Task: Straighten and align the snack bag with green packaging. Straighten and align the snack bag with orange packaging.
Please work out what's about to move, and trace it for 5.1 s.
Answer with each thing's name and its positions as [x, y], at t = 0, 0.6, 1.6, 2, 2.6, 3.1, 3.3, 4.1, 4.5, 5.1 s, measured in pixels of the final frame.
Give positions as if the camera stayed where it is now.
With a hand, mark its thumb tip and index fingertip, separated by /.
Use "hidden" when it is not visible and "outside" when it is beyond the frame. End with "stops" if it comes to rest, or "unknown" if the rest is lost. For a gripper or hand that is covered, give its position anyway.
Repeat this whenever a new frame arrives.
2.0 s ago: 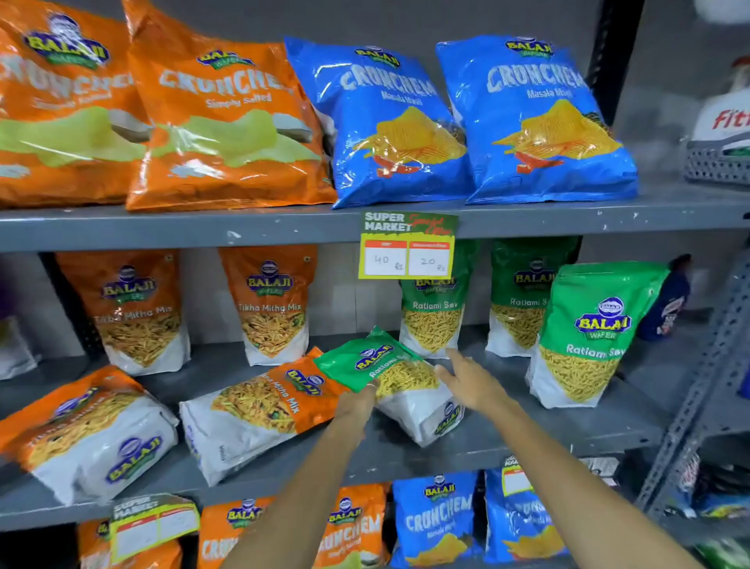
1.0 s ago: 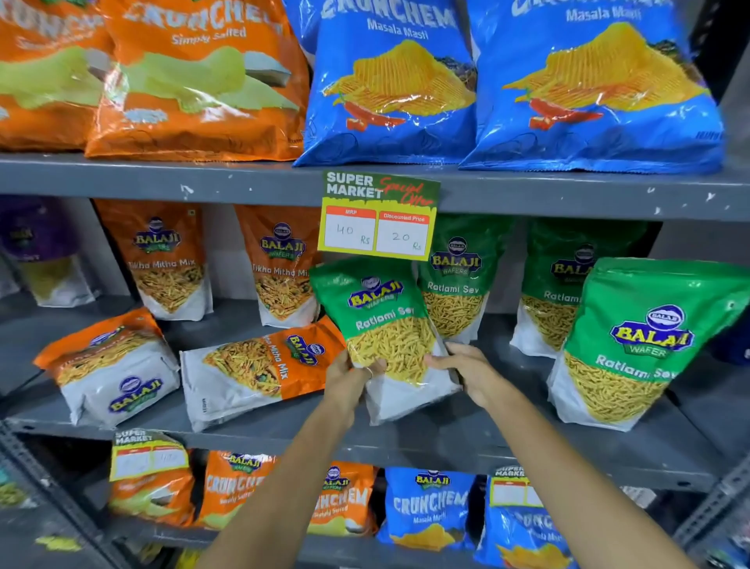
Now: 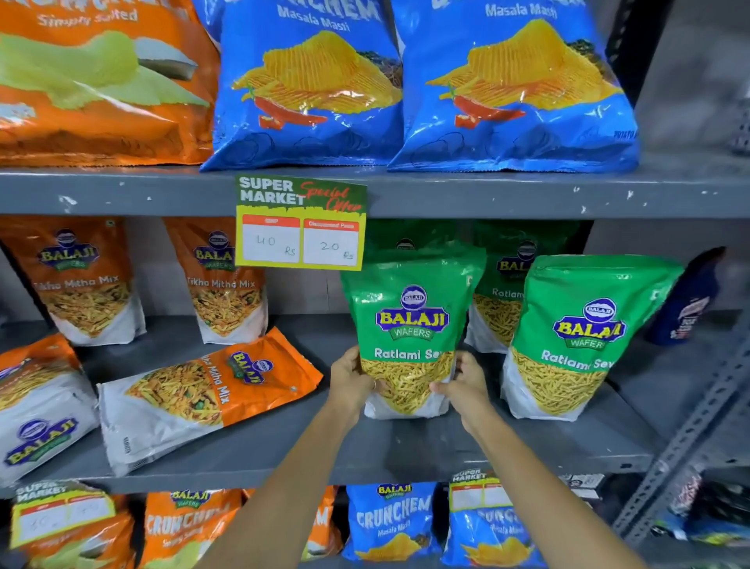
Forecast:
orange Tikha Mitha Mix snack bag: [202, 397] [202, 397] [207, 397] [204, 403] [236, 381] [227, 338] [222, 333] [201, 331] [188, 327] [188, 327]
left hand: [382, 391]/[380, 352] [309, 358]/[319, 338] [180, 375]/[195, 359] [181, 388]/[167, 390] [191, 413]/[194, 407] [179, 398]/[184, 375] [170, 390]/[174, 364] [130, 393]/[124, 370] [14, 414]/[20, 393] outside
right hand: [429, 388]/[440, 361] [408, 363]/[417, 349] [198, 414]/[215, 430] [180, 415]/[194, 425] [215, 420]/[239, 399] [212, 392]/[233, 369] [200, 387]/[220, 364] [239, 372]/[252, 359] [199, 383]/[199, 372] [70, 388]/[76, 370]

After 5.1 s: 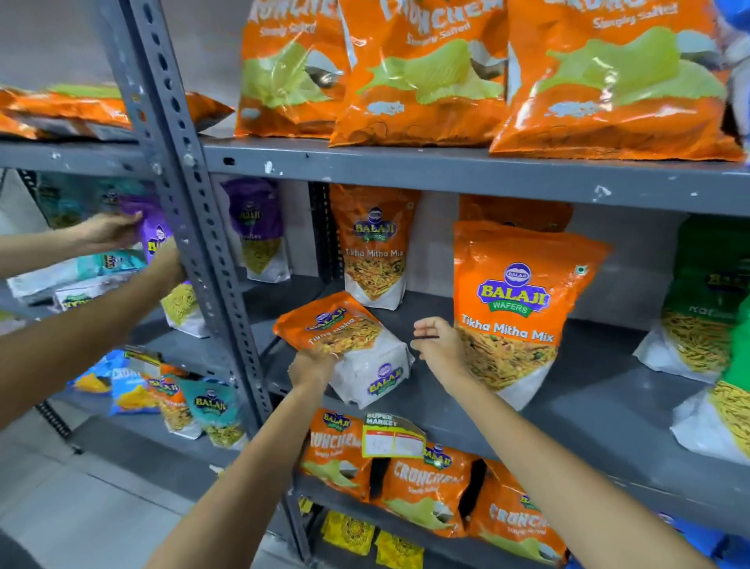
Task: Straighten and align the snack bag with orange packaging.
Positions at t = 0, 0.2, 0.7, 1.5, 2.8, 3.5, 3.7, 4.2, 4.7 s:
orange Tikha Mitha Mix snack bag: [346, 346] [341, 346] [342, 343] [337, 295] [351, 289] [351, 291] [351, 291] [338, 296] [338, 296]
left hand: [335, 354]/[324, 358] [344, 352]/[329, 362] [351, 356]/[344, 356] [319, 352]/[308, 320] [306, 238]/[309, 237] [309, 305]/[327, 313] [310, 311]/[328, 317] [310, 330]/[315, 335] [430, 351]/[433, 352]
right hand: [410, 343]/[411, 329] [386, 337]/[396, 332] [368, 337]/[382, 354] [348, 366]/[364, 343] [336, 353]/[366, 324] [341, 356]/[361, 331] [342, 358]/[363, 332] [416, 341]/[413, 333] [536, 358]/[549, 359]

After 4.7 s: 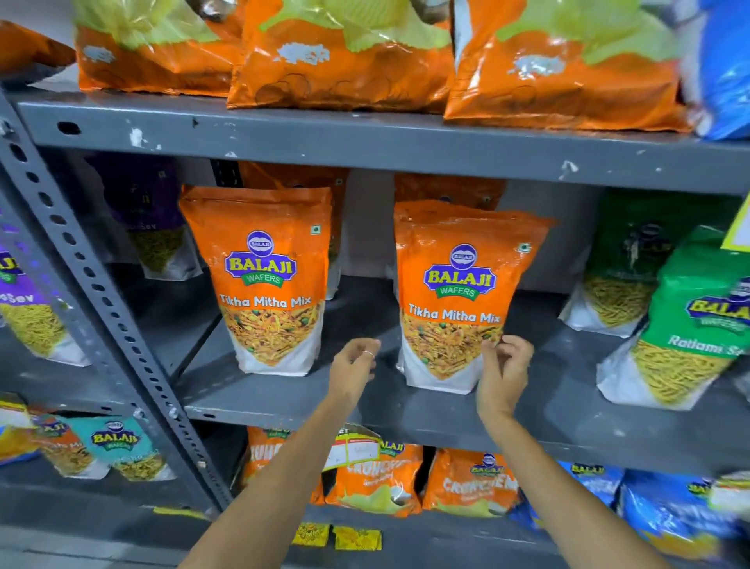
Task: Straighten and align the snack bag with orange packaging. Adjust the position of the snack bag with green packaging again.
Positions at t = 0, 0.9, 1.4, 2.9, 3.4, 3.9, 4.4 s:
orange Tikha Mitha Mix snack bag: [457, 299] [448, 297] [447, 299] [440, 297] stops
left hand: [378, 345]/[380, 346] [420, 349]/[406, 341] [442, 352]/[413, 327] [541, 347]/[532, 356] [657, 314]/[643, 304] [650, 296]/[643, 302] [606, 358]/[601, 350]
right hand: [485, 340]/[496, 339] [466, 370]/[465, 349] [488, 301]/[487, 294] [686, 373]/[690, 370] [667, 395]/[697, 359] [663, 402]/[676, 363] [661, 401]/[669, 367]

